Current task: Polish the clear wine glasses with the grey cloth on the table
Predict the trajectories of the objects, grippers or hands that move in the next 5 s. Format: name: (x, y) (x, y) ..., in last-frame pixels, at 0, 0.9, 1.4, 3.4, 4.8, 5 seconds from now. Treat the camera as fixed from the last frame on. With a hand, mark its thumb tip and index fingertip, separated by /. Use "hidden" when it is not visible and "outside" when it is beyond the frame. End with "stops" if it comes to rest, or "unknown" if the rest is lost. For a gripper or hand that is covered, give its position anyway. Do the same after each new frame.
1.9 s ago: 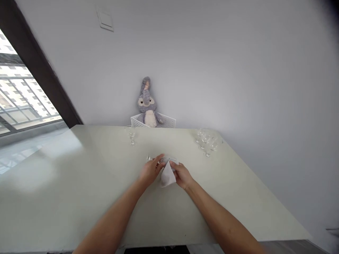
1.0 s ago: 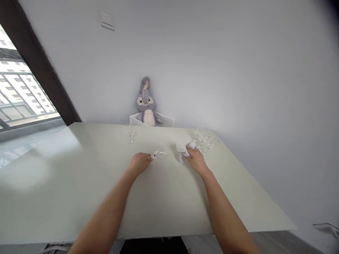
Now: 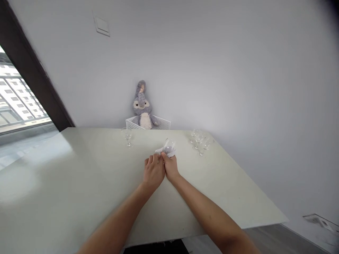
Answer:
grey cloth: (166, 152) (157, 174) (169, 183) (168, 184) (162, 169) (167, 175)
clear wine glass: (167, 148) (147, 156) (162, 159) (209, 154) stops
left hand: (162, 162)/(164, 156) (149, 150)/(142, 147) (167, 162)/(159, 151) unknown
right hand: (163, 153)/(162, 152) (158, 185)/(153, 175) (167, 164)/(169, 160) (169, 176)/(166, 173) (180, 170)/(179, 170) (186, 170)/(184, 168)

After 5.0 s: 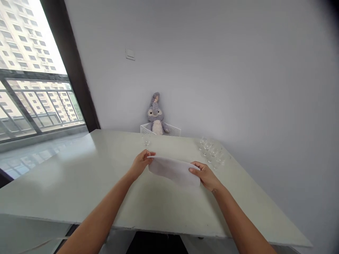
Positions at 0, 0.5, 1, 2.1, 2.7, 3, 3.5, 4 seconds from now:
grey cloth: (174, 171) (173, 188) (175, 188) (174, 171) (173, 173) (172, 174) (188, 171) (193, 195)
clear wine glass: (146, 141) (146, 141) (146, 141) (164, 152) (171, 156) (172, 158) (185, 162) (191, 173)
left hand: (153, 158)/(150, 158) (157, 174)/(158, 172) (156, 156)/(155, 150) (167, 156)/(165, 152) (173, 164)/(171, 156) (171, 160)/(171, 157) (179, 166)/(178, 167) (183, 181)/(184, 174)
right hand: (191, 169)/(190, 169) (189, 182)/(188, 183) (172, 166)/(171, 169) (183, 159)/(178, 156) (178, 164)/(172, 162) (174, 168)/(173, 169) (188, 172)/(189, 174) (196, 181)/(191, 181)

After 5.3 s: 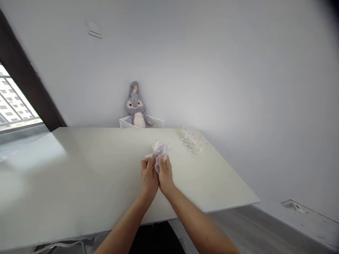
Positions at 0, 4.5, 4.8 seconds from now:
grey cloth: (160, 155) (92, 179) (130, 187)
clear wine glass: (158, 150) (203, 157) (203, 157)
right hand: (162, 157)/(158, 155) (94, 198)/(90, 185) (140, 208)/(130, 193)

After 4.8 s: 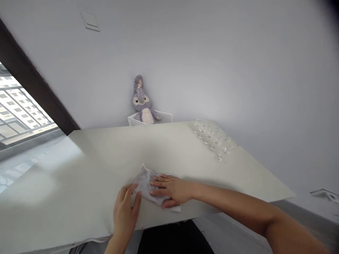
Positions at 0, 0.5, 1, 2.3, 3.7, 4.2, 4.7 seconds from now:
grey cloth: (151, 187) (175, 194) (179, 200) (202, 194) (200, 179) stops
bunch of clear wine glasses: (220, 146) (220, 146) (220, 146) (220, 146) (187, 145) (143, 142) hidden
left hand: (140, 193)/(139, 186) (146, 189)/(143, 177) (142, 185)/(143, 177) (170, 161)/(170, 157) (191, 193)/(190, 184) (149, 190)/(152, 183) (146, 187)/(150, 184)
right hand: (164, 207)/(151, 192) (195, 206)/(192, 193) (203, 179)/(198, 171) (185, 188)/(177, 174) (181, 151)/(182, 139) (139, 152)/(141, 140) unknown

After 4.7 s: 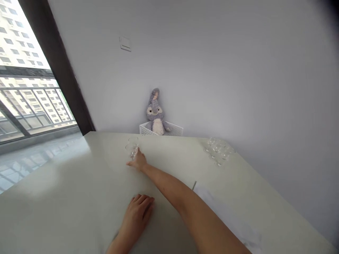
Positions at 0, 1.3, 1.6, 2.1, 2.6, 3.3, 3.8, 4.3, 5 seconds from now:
grey cloth: (225, 215) (225, 215) (225, 215) (225, 215) (225, 215) (225, 215) (225, 215) (212, 211) (211, 150)
bunch of clear wine glasses: (218, 151) (217, 151) (203, 150) (176, 151) (149, 152) (140, 154) (140, 150) stops
left hand: (153, 205)/(156, 202) (154, 206)/(155, 202) (154, 208)/(156, 203) (154, 207)/(157, 204) (153, 207)/(157, 205) (152, 208)/(157, 205) (150, 205)/(154, 203) (133, 183)/(131, 181) (137, 167)/(139, 164)

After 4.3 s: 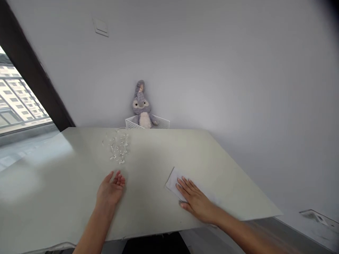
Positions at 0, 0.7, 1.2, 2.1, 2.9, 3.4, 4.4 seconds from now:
grey cloth: (183, 189) (190, 140) (201, 157) (164, 168) (169, 168) (169, 170) (165, 168)
clear wine glass: (121, 153) (121, 153) (119, 150) (154, 154) (161, 156) (160, 156) (158, 157)
left hand: (115, 175)/(114, 173) (120, 160)/(122, 157) (113, 155)/(120, 154) (161, 157)/(158, 150) (162, 159)/(163, 150) (164, 161)/(165, 152) (163, 158)/(163, 153)
right hand: (184, 203)/(177, 185) (186, 139)/(185, 139) (197, 158)/(195, 158) (167, 159)/(161, 159) (168, 158)/(163, 161) (170, 157)/(164, 159) (165, 162)/(162, 163)

